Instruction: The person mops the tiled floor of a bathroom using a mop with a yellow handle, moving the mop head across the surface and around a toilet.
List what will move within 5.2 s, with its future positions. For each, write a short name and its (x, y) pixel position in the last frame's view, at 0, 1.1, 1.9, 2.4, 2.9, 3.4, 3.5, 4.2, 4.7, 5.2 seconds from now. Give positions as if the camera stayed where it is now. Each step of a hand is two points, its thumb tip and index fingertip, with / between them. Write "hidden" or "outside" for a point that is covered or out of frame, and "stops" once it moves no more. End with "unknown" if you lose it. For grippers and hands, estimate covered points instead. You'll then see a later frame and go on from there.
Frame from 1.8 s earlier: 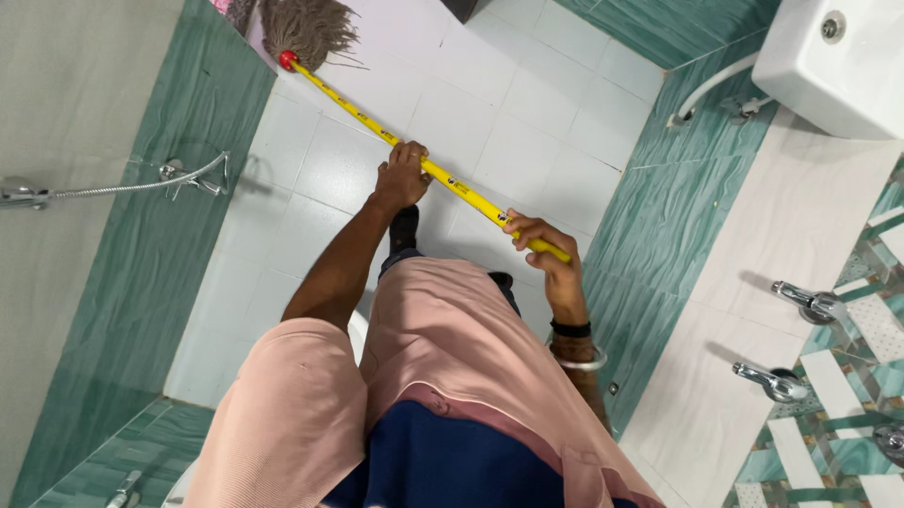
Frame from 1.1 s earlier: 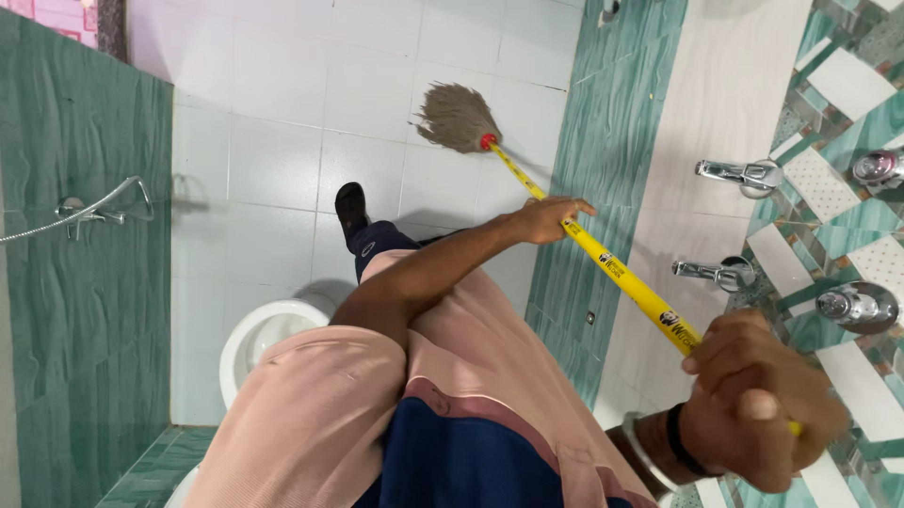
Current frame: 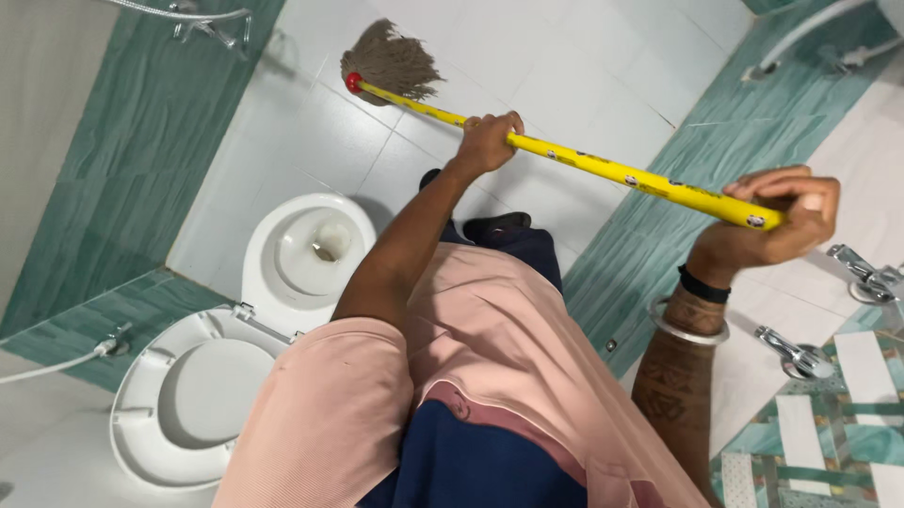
string mop with yellow handle: (460, 121) (665, 342) (482, 174) (264, 180) (350, 44) (418, 66) (419, 116) (542, 293) (367, 76) outside
left hand: (512, 146)/(519, 133) (677, 385)/(689, 382) (548, 185)/(553, 166) (331, 149)/(300, 129) outside outside (418, 43)/(404, 30) (509, 234)/(500, 246) outside/(295, 0) outside
right hand: (825, 209)/(773, 193) outside outside/(902, 149) outside/(355, 41) outside outside outside (516, 161)/(529, 170) outside outside

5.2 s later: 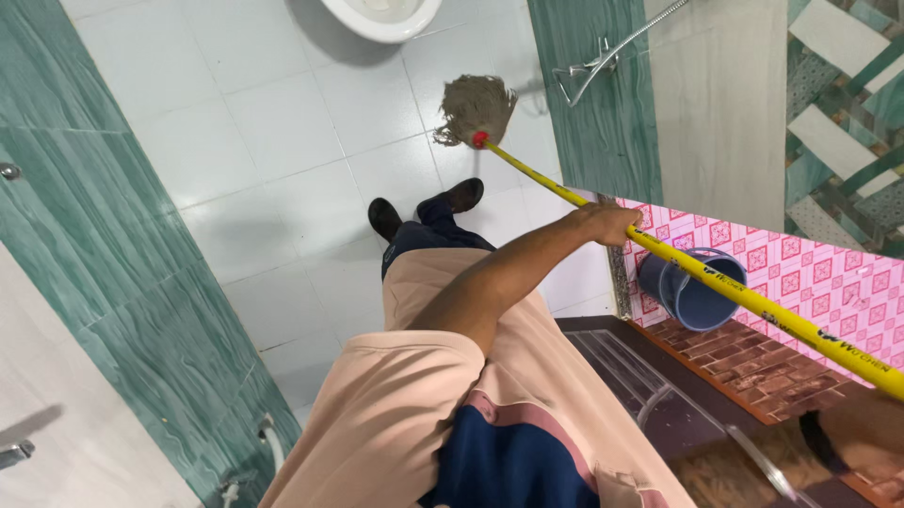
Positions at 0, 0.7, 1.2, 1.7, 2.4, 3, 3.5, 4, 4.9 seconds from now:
string mop with yellow handle: (579, 202) (278, 260) (371, 211) (626, 74) (504, 84) (170, 59) (213, 32) (320, 7) (462, 181)
left hand: (622, 241)/(633, 228) (337, 219)/(335, 204) (414, 211)/(423, 198) (619, 116)/(630, 98) (540, 126)/(548, 109) (273, 81)/(261, 73) (326, 64)/(318, 30) (386, 57)/(378, 53) (489, 183)/(490, 177)
right hand: (902, 394)/(847, 370) (457, 263)/(443, 246) (633, 229)/(622, 250) outside/(879, 234) (887, 147)/(819, 162) (349, 73)/(347, 82) (409, 31)/(431, 57) (420, 176)/(435, 169) (742, 171)/(715, 210)

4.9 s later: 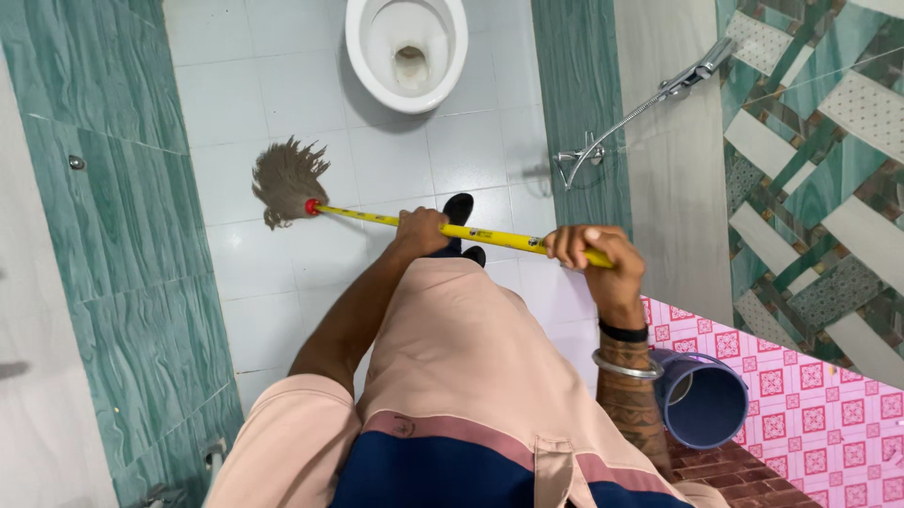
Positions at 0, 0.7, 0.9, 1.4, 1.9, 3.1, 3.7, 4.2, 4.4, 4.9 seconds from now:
string mop with yellow handle: (394, 222) (539, 78) (551, 71) (574, 162) (527, 255) (291, 346) (552, 348) (542, 333) (466, 325) (244, 421)
left hand: (443, 236)/(446, 232) (558, 130)/(558, 120) (557, 138)/(562, 116) (573, 227)/(584, 206) (565, 288)/(563, 276) (361, 335)/(366, 326) (599, 374)/(603, 354) (595, 366)/(597, 354) (529, 334)/(530, 319) (310, 350)/(304, 346)
right hand: (598, 230)/(584, 266) (653, 178)/(640, 212) (647, 189)/(623, 214) (672, 312)/(632, 331) (744, 443)/(745, 417) (430, 421)/(428, 439) outside outside/(885, 498) (824, 401)/(775, 381) (317, 423)/(324, 397)

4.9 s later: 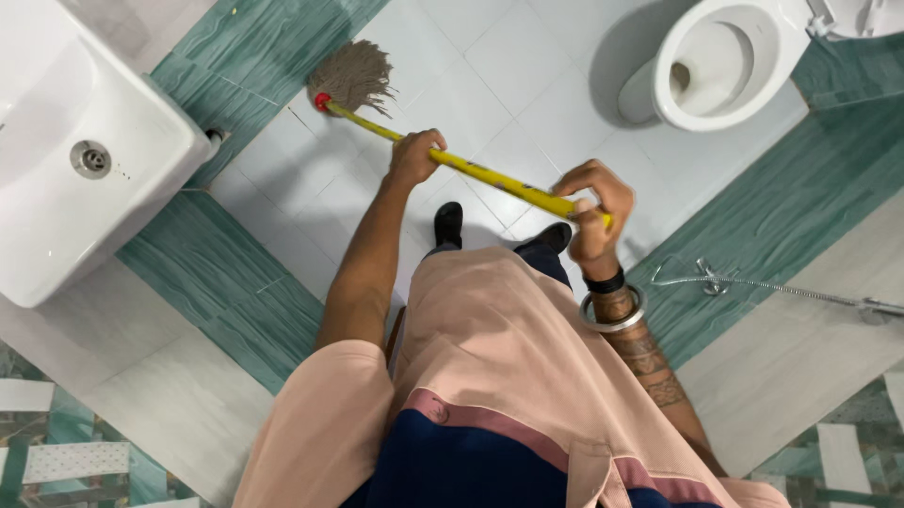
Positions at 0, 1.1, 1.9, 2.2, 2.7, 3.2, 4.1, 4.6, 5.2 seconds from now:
string mop with yellow handle: (395, 137) (647, 88) (353, 247) (392, 260) (653, 80) (698, 63) (422, 275) (558, 166) (660, 90)
left hand: (438, 157)/(440, 148) (679, 121)/(689, 116) (386, 197)/(379, 192) (414, 220)/(409, 223) (676, 70)/(681, 59) (747, 71)/(757, 58) (441, 211)/(426, 216) (574, 101)/(547, 106) (718, 41)/(706, 34)
right hand: (583, 202)/(565, 193) outside (478, 123)/(453, 135) (563, 215)/(551, 220) outside outside (579, 204)/(548, 190) outside outside

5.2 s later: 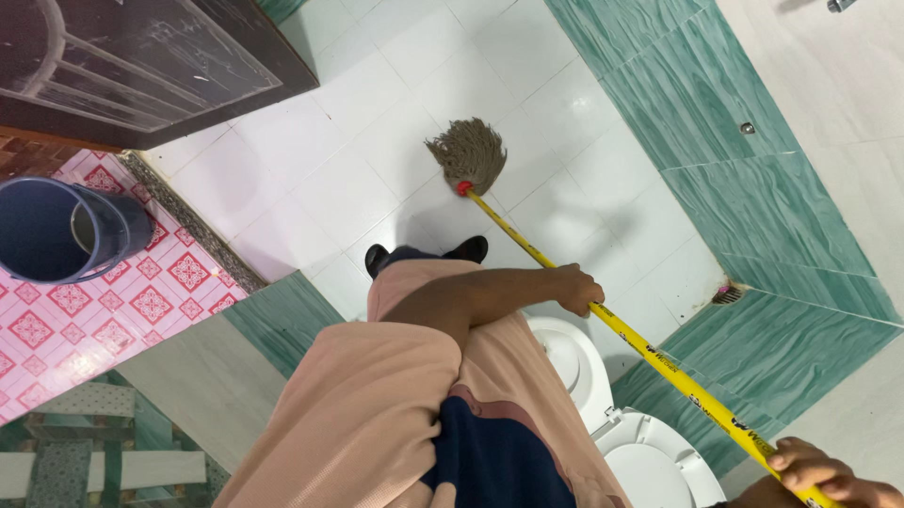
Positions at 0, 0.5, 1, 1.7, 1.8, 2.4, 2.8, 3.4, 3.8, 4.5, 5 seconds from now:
string mop with yellow handle: (549, 265) (350, 192) (247, 252) (641, 183) (666, 190) (543, 220) (436, 281) (708, 131) (741, 145) (541, 284) (621, 311)
left hand: (582, 316)/(587, 310) (426, 185)/(425, 180) (322, 232)/(322, 219) (692, 212)/(695, 208) (713, 228)/(718, 225) (587, 212)/(587, 201) (452, 254)/(437, 245) (728, 122)/(728, 106) (801, 148)/(805, 140) (549, 228)/(540, 223) (601, 257)/(586, 249)
right hand: (884, 492)/(838, 472) (609, 201)/(560, 202) (381, 247)/(382, 253) outside outside outside/(881, 186) (632, 262)/(611, 271) outside outside (787, 85)/(735, 110) (884, 239)/(869, 248)

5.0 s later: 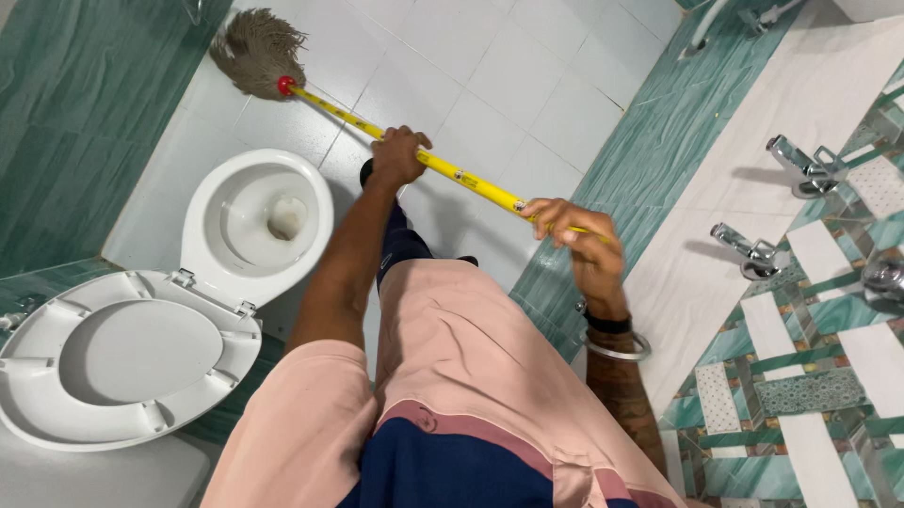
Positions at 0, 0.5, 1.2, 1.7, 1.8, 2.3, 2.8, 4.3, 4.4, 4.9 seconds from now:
string mop with yellow handle: (377, 133) (555, 172) (512, 115) outside outside (244, 30) outside (420, 253) (436, 213) outside
left hand: (424, 165)/(427, 146) (572, 211)/(584, 199) (560, 188)/(562, 188) outside outside (311, 41)/(284, 46) outside (446, 216)/(418, 206) (462, 183)/(426, 168) outside
right hand: (572, 235)/(556, 245) (708, 360)/(692, 374) (775, 231)/(726, 259) outside outside outside outside (504, 28)/(520, 62) outside outside

